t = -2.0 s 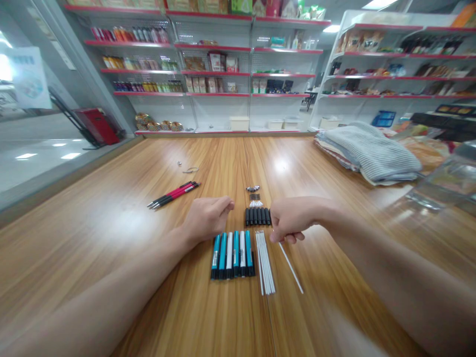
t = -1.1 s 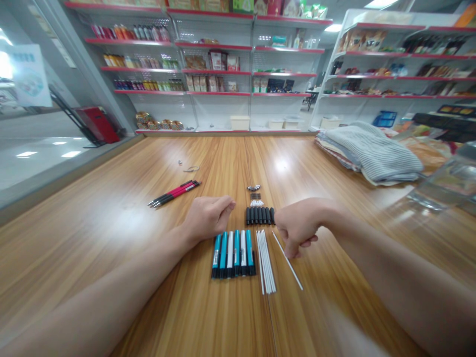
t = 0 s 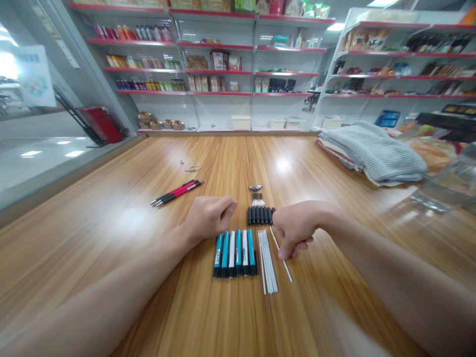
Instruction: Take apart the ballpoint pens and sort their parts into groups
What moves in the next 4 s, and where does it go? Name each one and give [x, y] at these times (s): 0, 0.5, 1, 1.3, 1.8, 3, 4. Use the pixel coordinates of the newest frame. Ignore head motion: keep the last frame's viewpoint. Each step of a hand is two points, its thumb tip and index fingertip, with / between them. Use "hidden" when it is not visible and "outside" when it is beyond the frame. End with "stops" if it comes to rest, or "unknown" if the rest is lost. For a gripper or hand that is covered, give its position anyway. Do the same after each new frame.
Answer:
white pen refill: [281, 255] [278, 260] [273, 261] stops
red pen barrel: hidden hidden hidden hidden [231, 208] [254, 192] [272, 186]
left hand: [233, 207]/[225, 215] [233, 207]/[225, 215] [232, 207]/[225, 215] [233, 207]/[226, 215] [222, 184]/[227, 183] [241, 201]/[241, 200] [247, 203]/[249, 201]
right hand: [285, 267]/[297, 255] [282, 269]/[298, 254] [276, 271]/[296, 258] [276, 267]/[294, 254] [233, 222]/[232, 198] [269, 181]/[265, 182] [285, 177]/[278, 180]

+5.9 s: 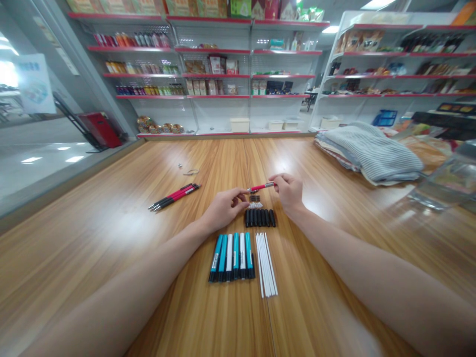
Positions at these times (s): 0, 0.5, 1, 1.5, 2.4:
red pen barrel: [261, 186] [239, 183] [200, 244] [202, 250] [205, 252]
left hand: [249, 204]/[251, 195] [230, 183]/[230, 184] [206, 232]/[205, 233] [198, 261]/[210, 224] [200, 281]/[213, 236]

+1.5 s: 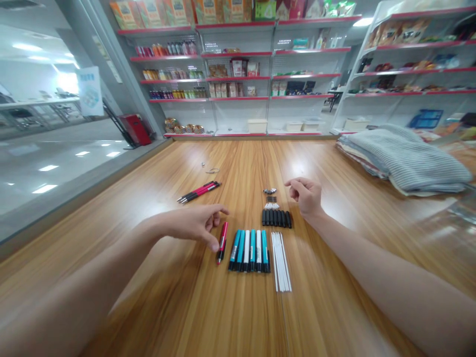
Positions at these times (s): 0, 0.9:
left hand: [219, 251]/[229, 219] [221, 268]/[232, 230]

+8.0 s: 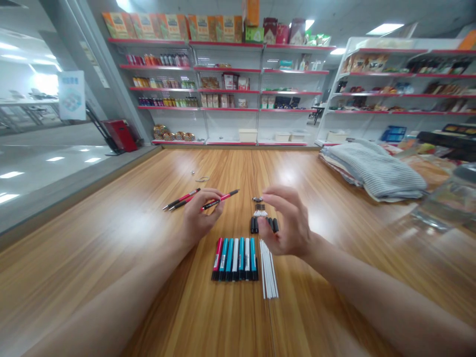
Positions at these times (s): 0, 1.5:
red and black ballpoint pen: [220, 199] [242, 207]
left hand: [224, 205]/[221, 202] [229, 209]/[231, 209]
right hand: [260, 223]/[257, 200] [261, 210]/[258, 210]

